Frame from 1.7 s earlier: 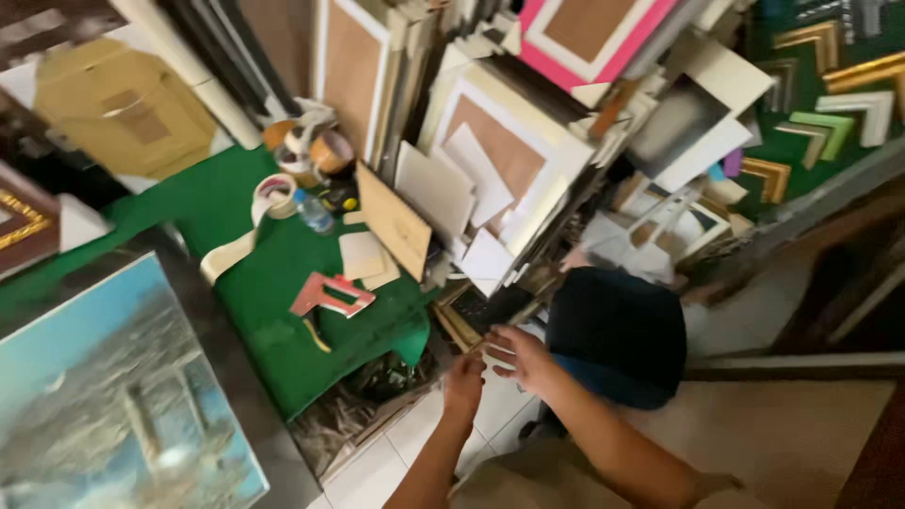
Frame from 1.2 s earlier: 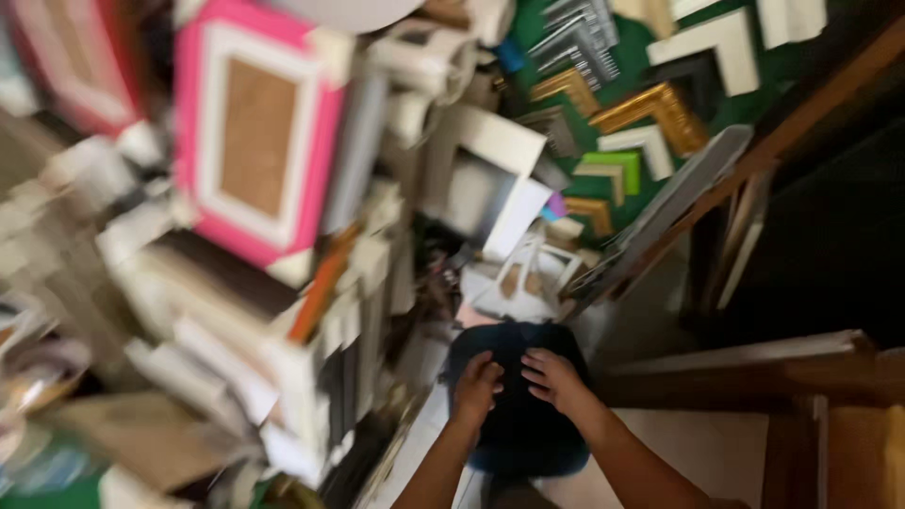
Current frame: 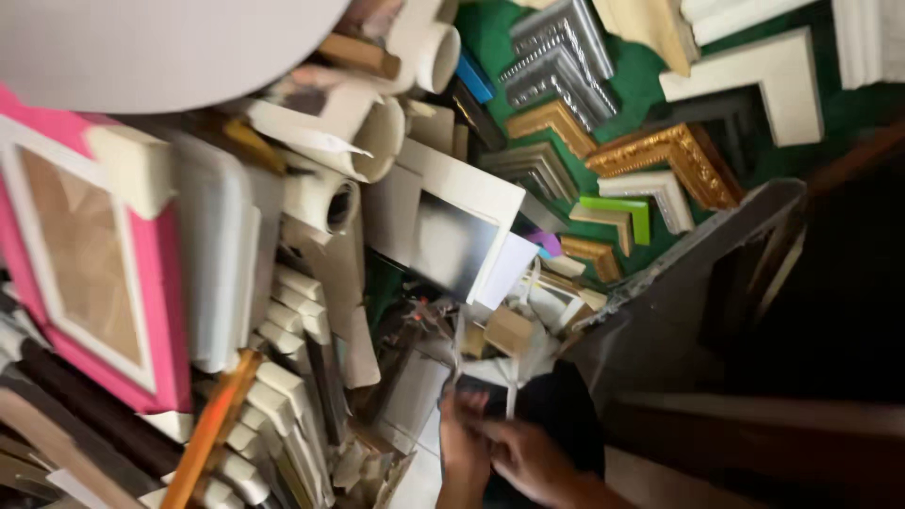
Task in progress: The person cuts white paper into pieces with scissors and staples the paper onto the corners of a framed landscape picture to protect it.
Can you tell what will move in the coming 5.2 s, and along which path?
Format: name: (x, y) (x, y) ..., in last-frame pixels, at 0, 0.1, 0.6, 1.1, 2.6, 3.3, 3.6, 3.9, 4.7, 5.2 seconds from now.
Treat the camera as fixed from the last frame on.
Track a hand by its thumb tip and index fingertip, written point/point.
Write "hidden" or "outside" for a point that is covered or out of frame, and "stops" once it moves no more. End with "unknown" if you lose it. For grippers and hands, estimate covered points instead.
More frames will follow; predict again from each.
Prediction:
large black-handled scissors: hidden hidden hidden hidden hidden hidden (543, 285) (591, 299) (578, 353) (535, 288)
white bag with handles: (502, 353) (495, 355) (489, 366) (496, 351) (502, 345) (500, 335) (512, 332) (506, 328) (486, 321) hidden
small brown cardboard box: (508, 332) (508, 332) (488, 337) (472, 365) (498, 348) hidden hidden hidden hidden hidden
left hand: (445, 389)/(465, 395) (472, 451)/(451, 429) (450, 459)/(466, 439) (445, 438)/(467, 426) (509, 433)/(503, 392) (508, 374)/(510, 346) (511, 310)/(518, 324) (535, 272)/(532, 277) (542, 255)/(551, 265) (535, 294)/(565, 286)
right hand: (492, 455)/(463, 429) (491, 477)/(466, 442) (500, 342)/(522, 303) (470, 378)/(479, 395) (525, 374)/(524, 365) (512, 331)/(516, 337) (555, 292)/(548, 286) (628, 315)/(617, 309) (616, 374)/(610, 365) (586, 306)/(563, 289)

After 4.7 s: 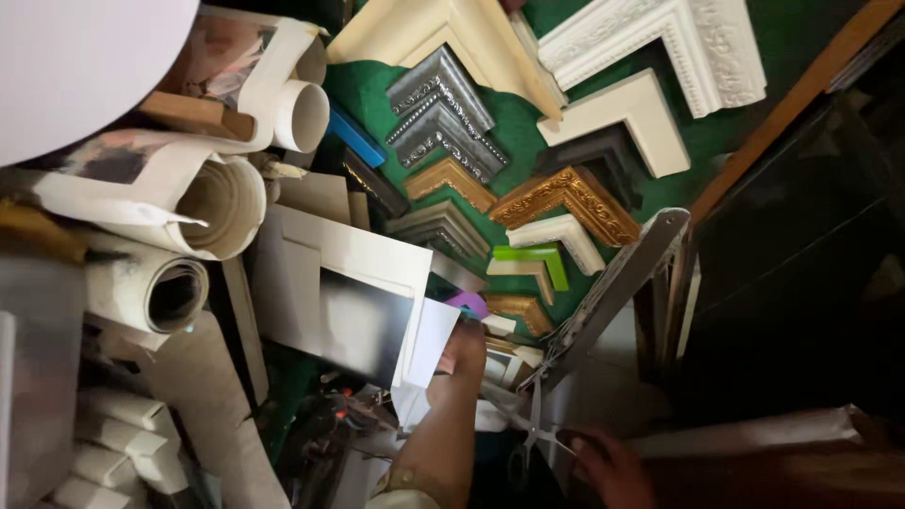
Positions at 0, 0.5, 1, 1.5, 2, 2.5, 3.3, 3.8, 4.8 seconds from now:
large black-handled scissors: (534, 430) (476, 371) outside hidden hidden hidden outside hidden hidden
white paper sheet: (78, 71) (78, 71) (78, 71) outside hidden hidden outside hidden hidden
left hand: (478, 328)/(489, 337) (476, 379)/(507, 364) outside/(9, 136) unknown
right hand: (577, 447)/(569, 437) (533, 381)/(506, 366) (238, 166)/(227, 125) outside unknown

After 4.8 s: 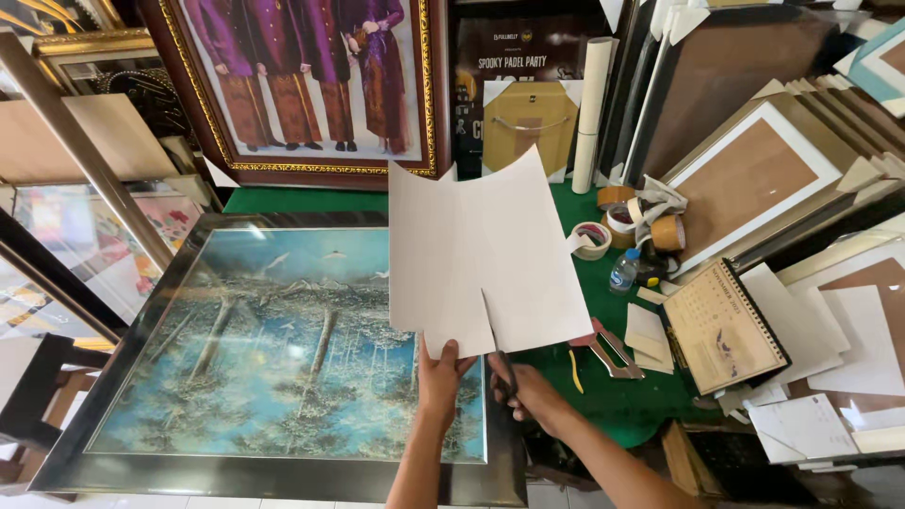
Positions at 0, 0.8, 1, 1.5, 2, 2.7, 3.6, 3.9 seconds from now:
large black-handled scissors: (498, 352) (506, 337) (507, 336) (503, 327) (492, 314) (494, 293) (622, 285) (644, 311)
white paper sheet: (484, 262) (503, 279) (503, 275) (501, 298) (493, 305) (496, 320) (543, 380) (533, 353)
white paper half-sheet: hidden hidden hidden hidden hidden hidden (543, 251) (568, 245)
left hand: (454, 351)/(437, 326) (465, 363)/(461, 342) (465, 359)/(463, 343) (467, 374)/(463, 359) (456, 377)/(451, 361) (451, 391)/(444, 379) (537, 294)/(514, 306) (508, 347)/(502, 347)
right hand: (490, 361)/(492, 392) (503, 341)/(497, 383) (501, 343)/(498, 374) (493, 328)/(492, 357) (481, 314)/(485, 351) (479, 288)/(493, 322) (591, 272)/(590, 287) (604, 306)/(609, 327)

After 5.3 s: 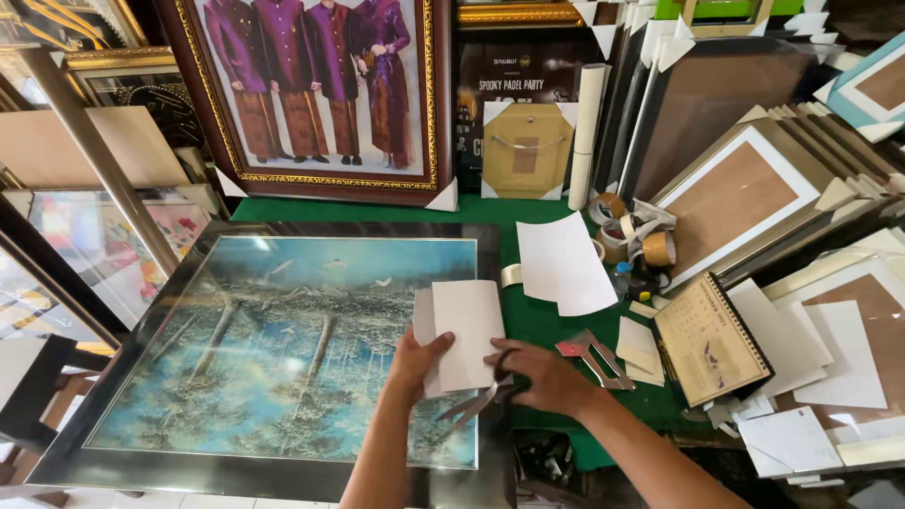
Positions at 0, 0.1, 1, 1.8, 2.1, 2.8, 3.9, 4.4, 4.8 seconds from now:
large black-handled scissors: (484, 396) (511, 354) (554, 301) (559, 286) (543, 301) (508, 348) (498, 355) (506, 354) (506, 350)
white paper sheet: (461, 336) (460, 332) (497, 355) (486, 346) (471, 336) (418, 335) (417, 329) (442, 337) (445, 338)
left hand: (455, 339)/(441, 330) (453, 334)/(438, 333) (492, 349)/(481, 355) (481, 339)/(471, 346) (464, 329)/(452, 336) (415, 333)/(423, 335) (402, 331)/(397, 335) (426, 336)/(425, 333) (430, 336)/(423, 335)
right hand: (501, 408)/(485, 374) (514, 378)/(516, 343) (505, 335)/(525, 320) (515, 302)/(527, 301) (501, 325)/(515, 325) (543, 345)/(510, 406) (508, 363)/(513, 397) (513, 356)/(515, 392) (511, 351)/(510, 387)

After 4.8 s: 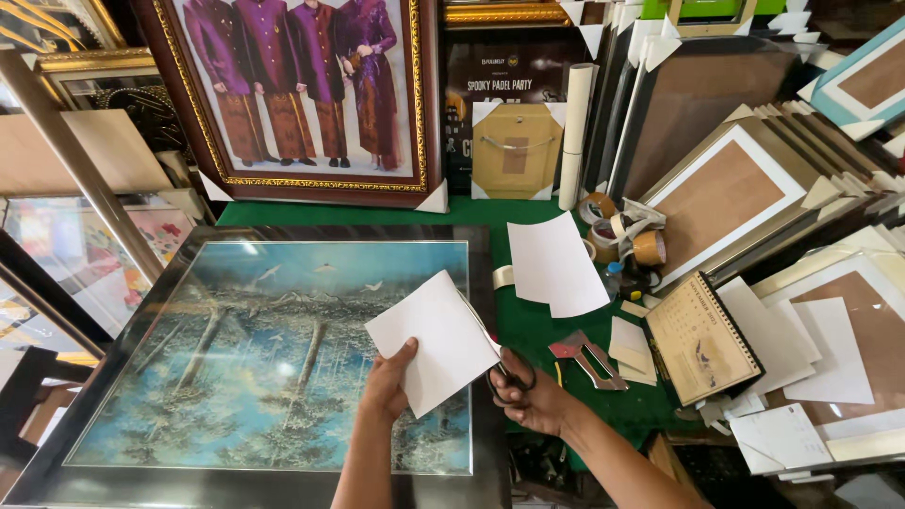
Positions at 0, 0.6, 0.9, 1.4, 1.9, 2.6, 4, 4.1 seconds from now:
large black-handled scissors: (495, 352) (499, 294) (477, 296) (461, 352) (470, 359) (475, 355) (550, 320) (550, 319)
white paper sheet: (433, 342) (416, 317) (397, 323) (357, 326) (377, 324) (406, 333) (456, 330) (457, 328)
left hand: (418, 340)/(412, 339) (397, 353)/(351, 314) (396, 331)/(370, 334) (349, 337)/(349, 329) (369, 335)/(369, 326) (394, 347)/(391, 337) (438, 349)/(423, 322) (440, 350)/(421, 320)
right hand: (500, 353)/(499, 390) (465, 324)/(478, 326) (442, 329)/(454, 320) (492, 362)/(474, 413) (500, 369)/(486, 420) (487, 367)/(492, 402) (500, 327)/(509, 323) (499, 326)/(509, 319)

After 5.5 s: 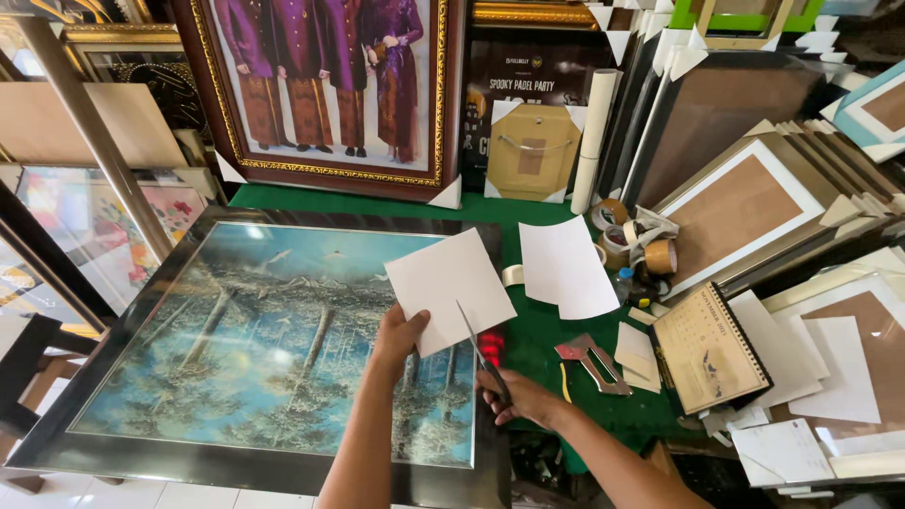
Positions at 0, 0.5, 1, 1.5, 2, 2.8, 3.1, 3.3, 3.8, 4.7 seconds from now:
large black-handled scissors: (481, 355) (482, 363) (494, 360) (500, 357) (508, 354) (606, 321) (592, 307) (582, 304) (579, 304) (573, 303)
white paper sheet: (450, 291) (453, 293) (474, 312) (488, 332) (479, 345) (547, 347) stops
framed landscape picture: (297, 335) (297, 335) (297, 335) (297, 335) (297, 335) (297, 335) (297, 335) (297, 335) (297, 337) (329, 273)
left hand: (429, 313)/(430, 302) (432, 315)/(433, 305) (454, 335)/(453, 327) (467, 353)/(466, 348) (481, 360)/(477, 357) (564, 348)/(532, 338) (534, 386)/(516, 355) (492, 405)/(477, 382) (407, 363)/(396, 343) (397, 176)/(370, 175)
right hand: (472, 378)/(471, 397) (466, 388)/(479, 409) (481, 382)/(494, 412) (488, 373)/(502, 404) (496, 360)/(499, 388) (577, 356)/(596, 372) (590, 329)/(613, 337) (578, 328)/(598, 320) (523, 303)/(522, 307) (489, 254)/(491, 286)

